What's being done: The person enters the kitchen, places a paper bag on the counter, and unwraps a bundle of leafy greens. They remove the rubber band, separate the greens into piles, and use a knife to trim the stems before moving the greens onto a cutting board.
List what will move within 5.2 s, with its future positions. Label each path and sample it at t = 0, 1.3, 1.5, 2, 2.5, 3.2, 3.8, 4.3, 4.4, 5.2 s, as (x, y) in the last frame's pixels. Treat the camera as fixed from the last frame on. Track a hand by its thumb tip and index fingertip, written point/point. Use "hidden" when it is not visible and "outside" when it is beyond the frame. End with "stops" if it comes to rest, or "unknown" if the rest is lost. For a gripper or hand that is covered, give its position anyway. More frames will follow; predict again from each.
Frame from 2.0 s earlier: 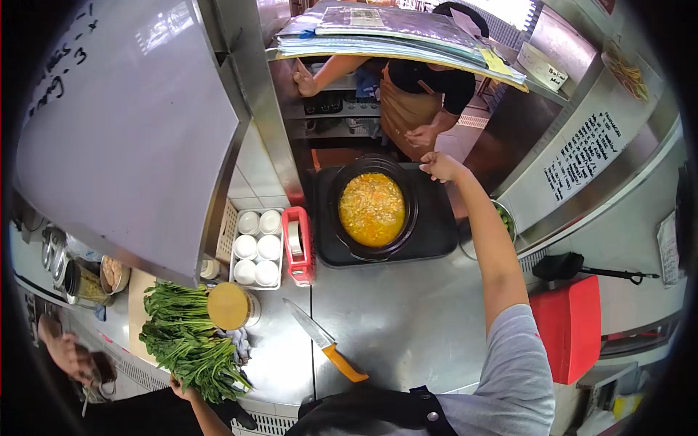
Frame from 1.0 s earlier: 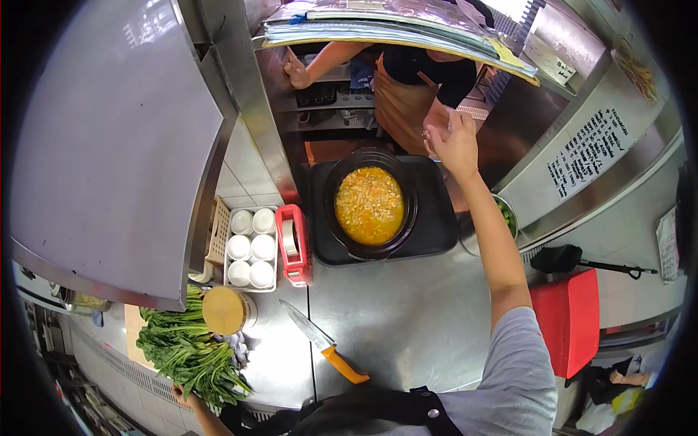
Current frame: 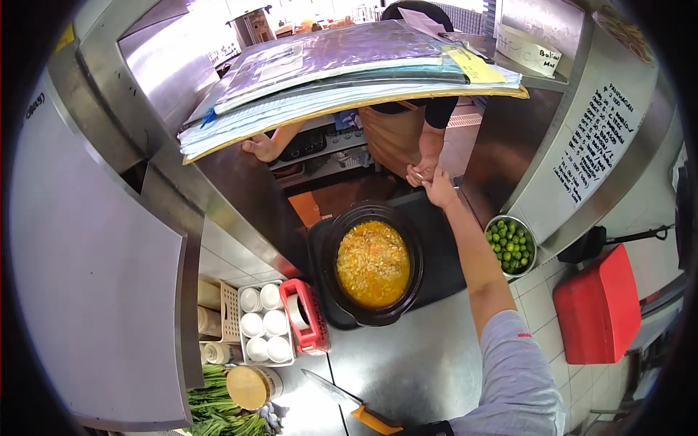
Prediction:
brown paper bag: hidden hidden hidden hidden (394, 162) (428, 162) (520, 246) (456, 391) (451, 397) (447, 407)
right hand: (425, 183)/(434, 167) (428, 223)/(429, 211) (429, 223)/(429, 210) (439, 219)/(439, 209) (449, 188)/(460, 157) (434, 171)/(430, 162) (558, 257)/(557, 229) (480, 405)/(470, 392) (469, 415)/(462, 397) outside

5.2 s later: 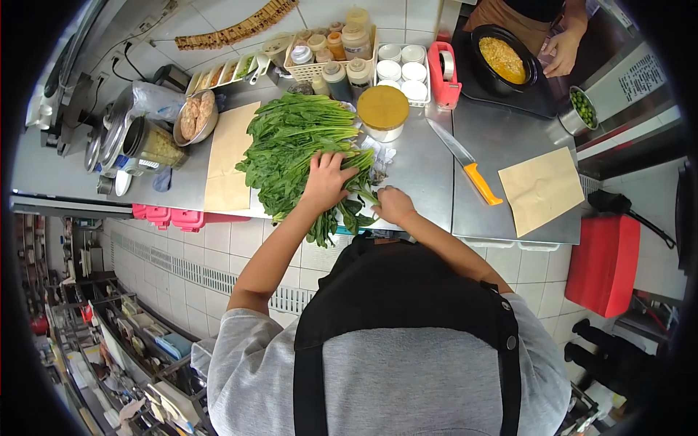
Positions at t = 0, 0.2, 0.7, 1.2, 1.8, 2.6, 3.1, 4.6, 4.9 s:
orange-handled knife: (466, 162) (466, 162) (466, 162) (466, 162) (466, 162) (466, 162) (466, 162) (406, 189) (425, 206)
white jar with yellow lid: (383, 112) (383, 112) (383, 112) (383, 112) (383, 112) (487, 114) (511, 139) stops
large pile of leafy greens: (300, 158) (300, 158) (300, 158) (300, 158) (307, 161) (340, 167) (335, 156) (318, 168) (329, 172)
small leafy green sprig: (365, 196) (396, 167) (566, 74) (606, 76) stops
left hand: (347, 184)/(354, 167) (334, 171)/(343, 156) (355, 182)/(364, 168) (372, 211)/(372, 200) (271, 133)/(247, 116) (322, 130)/(307, 114) (299, 138)/(288, 124) (302, 99)/(309, 84) (351, 151)/(356, 127)
right hand: (376, 201)/(384, 194) (412, 177)/(418, 173) (568, 94)/(568, 97) (599, 93)/(609, 95) (379, 127)/(406, 95) (469, 101)/(510, 86) (477, 139)/(495, 127) (390, 209)/(400, 211) (409, 209)/(421, 213)

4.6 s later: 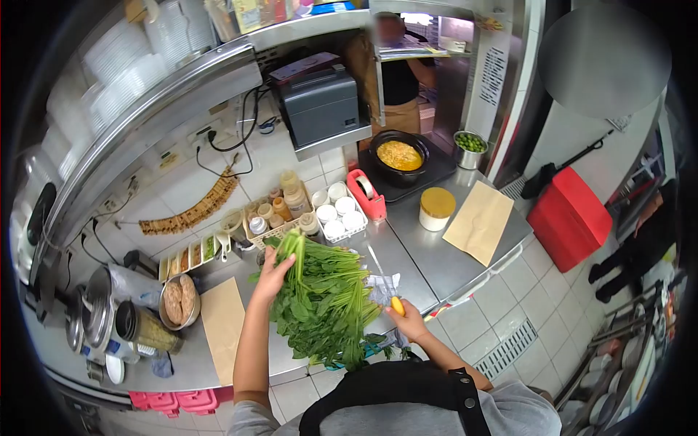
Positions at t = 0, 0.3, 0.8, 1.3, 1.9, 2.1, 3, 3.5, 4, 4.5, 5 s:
orange-handled knife: (388, 288) (407, 293) (410, 302) (425, 304) (418, 306) (419, 313) (417, 312) (422, 312) (424, 307) (412, 303) (417, 274)
left hand: (291, 256)/(289, 243) (336, 284)/(331, 264) (328, 72)/(319, 59) (320, 67)/(309, 49) (328, 75)/(321, 47) (361, 208)/(361, 201) (377, 321)/(364, 306) (385, 291)/(381, 285) (395, 298)/(389, 293) (390, 299)/(387, 294) (386, 290)/(379, 286)
right hand: (387, 306)/(394, 305) (398, 302)/(408, 301) (403, 311)/(413, 309) (419, 320)/(427, 315) (413, 322)/(421, 317) (413, 326)/(420, 322) (413, 325)/(419, 327) (422, 325)/(427, 328) (430, 320)/(434, 325) (419, 314)/(425, 320) (421, 287)/(428, 283)

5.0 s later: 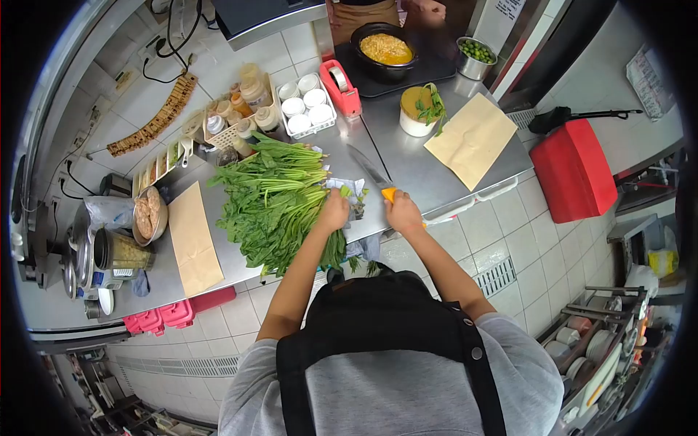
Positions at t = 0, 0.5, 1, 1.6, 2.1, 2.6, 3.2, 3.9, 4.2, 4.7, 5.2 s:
orange-handled knife: (381, 184) (385, 180) (385, 180) (380, 177) (371, 209) (366, 208) (367, 203) (366, 205) (361, 208) (359, 204) (352, 215)
large pile of leafy greens: (273, 202) (273, 202) (273, 202) (273, 202) (273, 202) (273, 202) (273, 202) (273, 202) (273, 202) (273, 202) (263, 181)
small leafy green sprig: (432, 106) (431, 93) (394, 118) hidden hidden hidden hidden hidden hidden hidden hidden
small bunch of leafy greens: (336, 223) (308, 225) (314, 204) (321, 208) (331, 207) (326, 194) (154, 262) (193, 268) (197, 265) (199, 271) (199, 271)
left hand: (346, 197)/(339, 192) (289, 186)/(298, 181) (304, 161)/(307, 159) (342, 190)/(337, 182) (343, 193)/(346, 186) (338, 172)/(331, 163) (162, 248)/(157, 236) (208, 270)/(203, 249) (208, 274)/(205, 249) (266, 245)/(252, 224) (285, 216)/(294, 188)
right hand: (386, 200)/(396, 196) (425, 97)/(444, 98) (396, 127)/(403, 127) (394, 198)/(404, 188) (383, 234)/(391, 240) (376, 226)/(383, 231) (381, 227)/(388, 232) (378, 230)/(383, 237) (370, 229)/(378, 239) (361, 230)/(368, 236) (356, 239)/(365, 242)

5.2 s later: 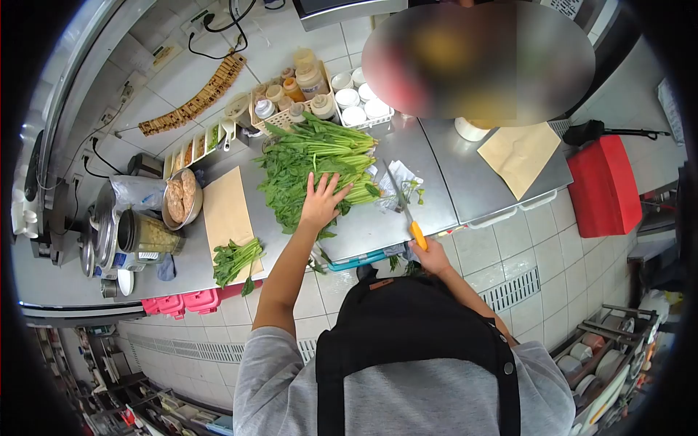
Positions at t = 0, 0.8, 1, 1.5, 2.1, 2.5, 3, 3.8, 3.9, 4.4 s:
orange-handled knife: (409, 215) (437, 214) (429, 213) (415, 214) (415, 217) (424, 223) (435, 227) (445, 229) (446, 227) (423, 220)
small bunch of leafy greens: hidden hidden hidden hidden hidden hidden (317, 141) (318, 123) (343, 131) (384, 205)
left hand: (337, 210)/(352, 183) (391, 187)/(387, 187) (326, 185)/(321, 185) (234, 251)/(230, 247) (229, 266)/(228, 264) (269, 229)/(264, 220) (332, 152)/(334, 144) (336, 111)/(329, 98) (364, 126)/(358, 111) (397, 192)/(393, 187)
right hand: (411, 239)/(417, 243) (427, 239)/(429, 244) (422, 241)/(424, 245) (410, 241)/(413, 245) (409, 244)/(412, 250) (417, 248)/(421, 253) (428, 254)/(432, 260) (439, 256)/(443, 255) (440, 253)/(443, 252) (432, 239)/(435, 250)

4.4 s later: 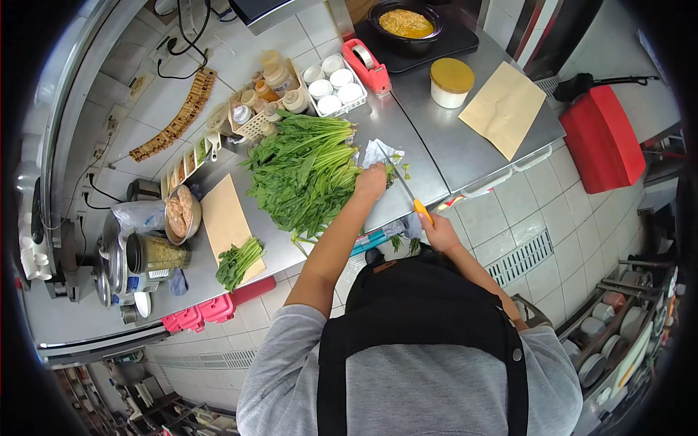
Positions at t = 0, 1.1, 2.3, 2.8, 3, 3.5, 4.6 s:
orange-handled knife: (410, 194) (397, 190) (402, 192) (405, 196) (409, 192) (420, 185) (398, 171)
small bunch of leafy greens: (369, 185) (253, 228) (228, 242) stops
small bunch of leafy greens: hidden hidden hidden (322, 164) (314, 152) (359, 171) (312, 141)
left hand: (382, 171)/(377, 167) (282, 201)/(274, 194) (338, 160)/(334, 143) (339, 167)/(337, 148) (327, 151)/(320, 136) (369, 157)/(366, 151) (333, 131)/(334, 125)
right hand: (421, 212)/(427, 223) (402, 196)/(410, 218) (408, 208)/(411, 224) (415, 213)/(416, 228) (419, 210)/(418, 226) (426, 205)/(423, 221) (400, 182)/(407, 203)

